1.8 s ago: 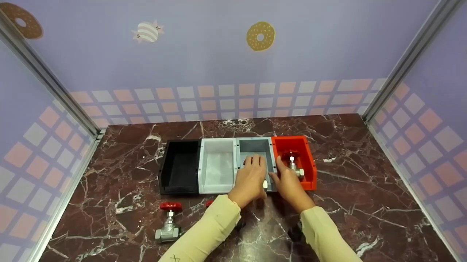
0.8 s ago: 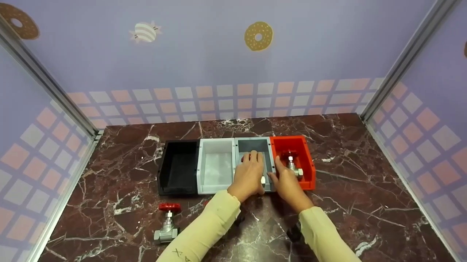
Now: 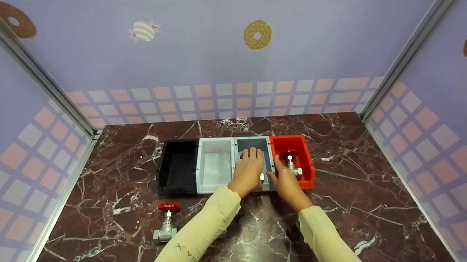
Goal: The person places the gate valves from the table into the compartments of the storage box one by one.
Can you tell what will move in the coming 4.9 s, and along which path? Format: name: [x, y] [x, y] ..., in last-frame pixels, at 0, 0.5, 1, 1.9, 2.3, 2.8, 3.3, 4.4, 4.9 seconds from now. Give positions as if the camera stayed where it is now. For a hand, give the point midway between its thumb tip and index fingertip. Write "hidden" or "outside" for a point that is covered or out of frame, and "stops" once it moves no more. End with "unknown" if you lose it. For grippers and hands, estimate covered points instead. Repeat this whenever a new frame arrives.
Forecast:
left hand: [257, 167] [257, 165] [258, 162] [258, 160] [258, 161] [259, 161] [259, 162] [260, 158] [257, 157]

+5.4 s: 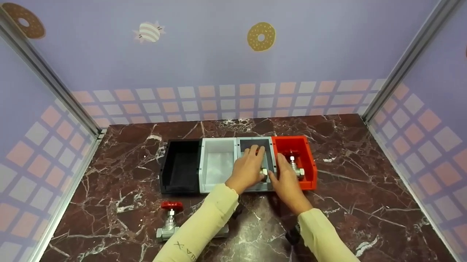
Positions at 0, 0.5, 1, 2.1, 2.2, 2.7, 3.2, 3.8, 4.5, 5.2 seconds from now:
left hand: [261, 158] [256, 158] [248, 161] [234, 173] [233, 174] [232, 182] [230, 195] [226, 206] [225, 212] [225, 213]
right hand: [270, 159] [267, 158] [262, 158] [248, 161] [246, 161] [242, 163] [238, 164] [235, 166] stops

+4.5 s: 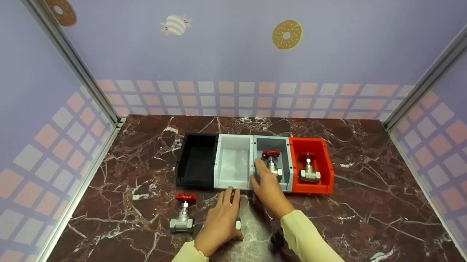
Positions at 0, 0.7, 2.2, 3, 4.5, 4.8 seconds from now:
silver gate valve with red handwheel: [228, 217] [228, 217] [228, 216] [228, 213] [228, 202] [228, 199]
left hand: [238, 209] [238, 210] [235, 210] [236, 206] [236, 195] [236, 193]

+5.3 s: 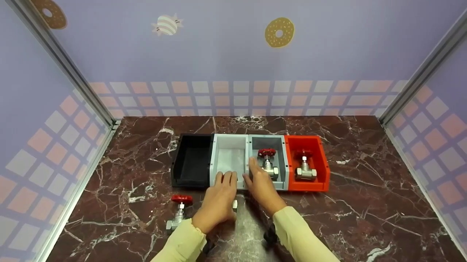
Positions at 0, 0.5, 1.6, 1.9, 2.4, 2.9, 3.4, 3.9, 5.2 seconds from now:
silver gate valve with red handwheel: [225, 196] [225, 193] [226, 186] [227, 184] [227, 180] [227, 177] [227, 175] [227, 173] [228, 169]
left hand: [233, 189] [233, 187] [234, 180] [234, 178] [235, 176] [235, 173] [235, 171] [234, 168] [235, 164]

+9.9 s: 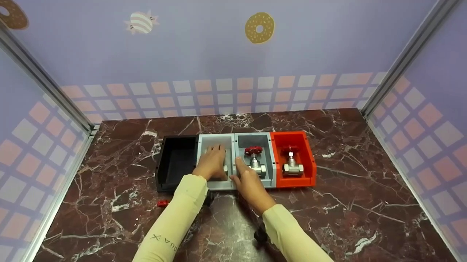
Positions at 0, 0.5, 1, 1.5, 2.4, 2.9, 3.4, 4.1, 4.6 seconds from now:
left hand: [223, 160] [223, 159] [223, 158] [222, 154] [218, 158] [217, 161] [211, 166] [201, 174] [189, 183]
right hand: [231, 163] [231, 163] [231, 163] [231, 163] [231, 163] [231, 161] [229, 158] [220, 160] [215, 163]

